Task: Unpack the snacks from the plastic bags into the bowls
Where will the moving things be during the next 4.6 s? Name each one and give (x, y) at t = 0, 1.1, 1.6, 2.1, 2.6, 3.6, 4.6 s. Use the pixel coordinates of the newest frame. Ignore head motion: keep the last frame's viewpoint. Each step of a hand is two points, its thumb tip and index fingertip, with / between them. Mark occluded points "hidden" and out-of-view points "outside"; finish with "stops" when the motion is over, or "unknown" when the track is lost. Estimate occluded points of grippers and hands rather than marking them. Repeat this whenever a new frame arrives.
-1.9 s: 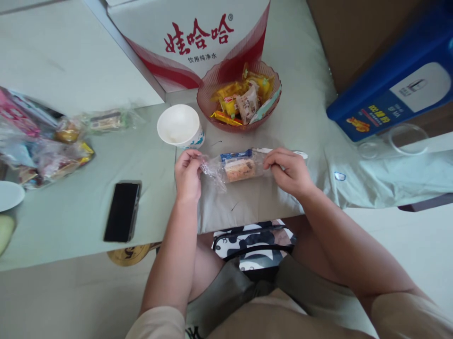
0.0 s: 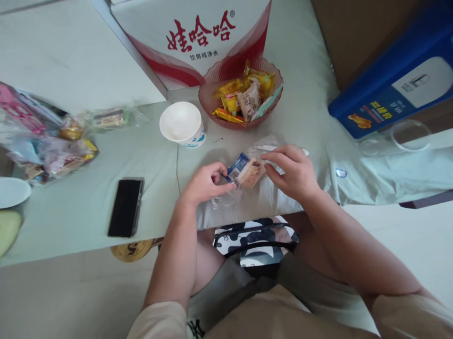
blue cookie packet: (245, 170) (246, 161) (268, 111) (220, 115) stops
clear plastic wrap: (242, 174) (217, 163) (204, 165) (207, 169) (223, 187) (237, 169) (254, 170)
left hand: (235, 185)/(225, 178) (197, 156)/(199, 175) (180, 160)/(181, 177) (179, 160)/(178, 178) (187, 164)/(192, 186) (209, 160)/(202, 168) (224, 178)/(216, 151)
right hand: (265, 165)/(258, 164) (244, 170)/(243, 161) (258, 129)/(267, 110) (223, 111)/(231, 109) (241, 174)/(251, 137) (277, 140)/(291, 121) (300, 121)/(296, 135)

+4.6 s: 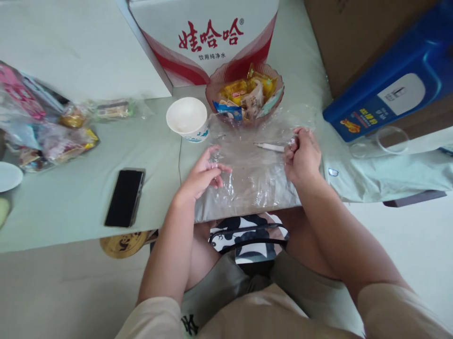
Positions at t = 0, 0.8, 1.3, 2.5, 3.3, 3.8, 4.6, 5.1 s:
clear plastic wrap: (253, 165) (243, 160) (243, 161) (239, 158) (238, 165) (244, 187) (233, 175) (232, 174)
left hand: (226, 171)/(218, 146) (198, 149)/(187, 144) (203, 151)/(199, 146) (196, 144)/(195, 142) (194, 147)/(192, 157) (209, 154)/(203, 159) (224, 152)/(233, 149) (225, 159)/(227, 152)
right hand: (298, 121)/(293, 134) (283, 139)/(293, 127) (282, 141)/(287, 139) (279, 138)/(286, 138) (277, 148)/(282, 157) (276, 133)/(271, 146) (237, 159)/(239, 164) (238, 161)/(233, 156)

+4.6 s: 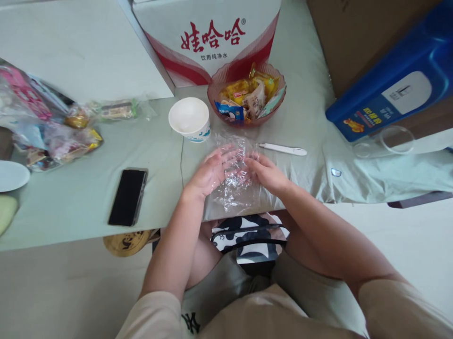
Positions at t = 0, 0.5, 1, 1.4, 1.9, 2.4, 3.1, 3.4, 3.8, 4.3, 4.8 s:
clear plastic wrap: (236, 174) (235, 174) (237, 161) (237, 159) (238, 171) (235, 165) (233, 161) (237, 159) (236, 159) (233, 161) (236, 189)
left hand: (226, 151)/(236, 148) (228, 158)/(229, 152) (223, 159)/(222, 156) (214, 162)/(216, 157) (219, 149)/(222, 164) (225, 159)/(218, 150) (224, 157)/(219, 157) (221, 155)/(218, 150) (222, 158)/(218, 154) (213, 150)/(212, 154) (227, 171)/(227, 159)
right hand: (239, 158)/(242, 163) (241, 161)/(236, 156) (247, 157)/(250, 160) (254, 157)/(257, 161) (248, 153)/(245, 151) (244, 157)/(251, 132) (244, 157)/(250, 156) (245, 156)/(251, 157) (247, 152)/(252, 155) (252, 149)/(254, 156) (236, 194)/(239, 192)

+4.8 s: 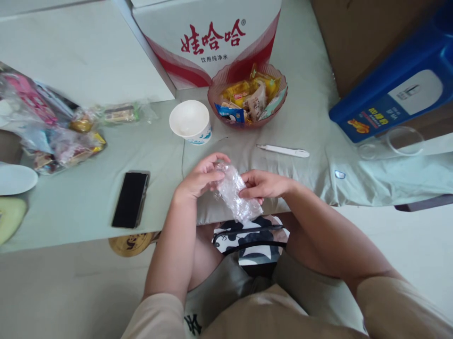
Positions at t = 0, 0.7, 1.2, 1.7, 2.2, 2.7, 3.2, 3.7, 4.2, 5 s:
clear plastic wrap: (237, 193) (239, 170) (235, 164) (234, 174) (232, 172) (233, 176) (240, 167) (166, 131) (179, 128) (196, 124)
left hand: (228, 175)/(228, 162) (231, 166)/(241, 164) (234, 163)/(230, 157) (229, 162)/(227, 162) (227, 157)/(226, 158) (234, 167)/(232, 158) (240, 162)/(232, 152) (169, 137)/(162, 137) (209, 122)/(208, 113) unknown
right hand: (237, 198)/(239, 195) (237, 181)/(244, 185) (239, 164)/(239, 159) (240, 166)/(243, 168) (240, 166)/(242, 165) (242, 172)/(241, 169) (239, 165)/(243, 164) (239, 158)/(240, 164) (237, 156)/(238, 163) (232, 165)/(234, 171)

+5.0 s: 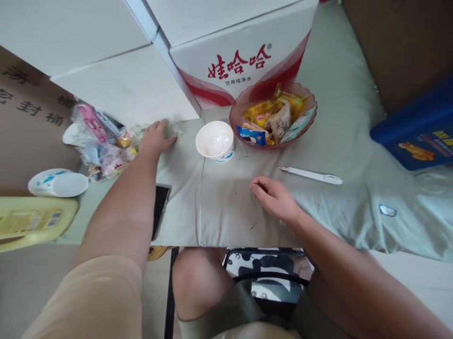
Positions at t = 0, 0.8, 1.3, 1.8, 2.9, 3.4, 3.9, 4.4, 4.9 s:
green-edged cracker packet: hidden (244, 203) (255, 203) (247, 173) (251, 172) (245, 173) (261, 194) (267, 190) (266, 188)
clear plastic wrap: hidden (236, 197) (252, 198) (247, 177) (252, 173) (245, 173) (258, 191) (262, 188) (269, 184)
white utility knife: (311, 175) (311, 175) (311, 175) (311, 175) (277, 181) (305, 175) (310, 175) stops
right hand: (251, 187)/(252, 193) (259, 187)/(253, 183) (258, 181)/(253, 182) (256, 192)/(247, 189) (272, 183)/(268, 187) (297, 179)/(295, 171) (277, 202)/(265, 191) (313, 187)/(301, 178) (279, 196)/(273, 192)

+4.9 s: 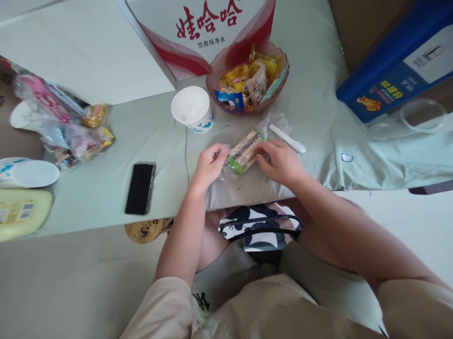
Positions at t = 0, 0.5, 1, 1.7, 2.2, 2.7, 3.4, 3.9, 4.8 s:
green-edged cracker packet: (246, 152) (247, 158) (253, 144) (273, 139) (227, 53) (230, 58) stops
clear plastic wrap: (249, 149) (240, 158) (212, 145) (210, 156) (211, 162) (203, 173) (218, 195) (236, 161) (239, 156)
left hand: (231, 148)/(226, 157) (214, 134)/(231, 154) (152, 143)/(187, 148) (167, 145)/(164, 155) (206, 145)/(196, 158) (203, 149)/(196, 159) (175, 148)/(188, 175) (193, 137)/(191, 148) (197, 134)/(183, 124)
right hand: (258, 158)/(253, 156) (249, 149)/(241, 142) (254, 141)/(240, 144) (271, 148)/(274, 134) (239, 60)/(227, 51) unknown

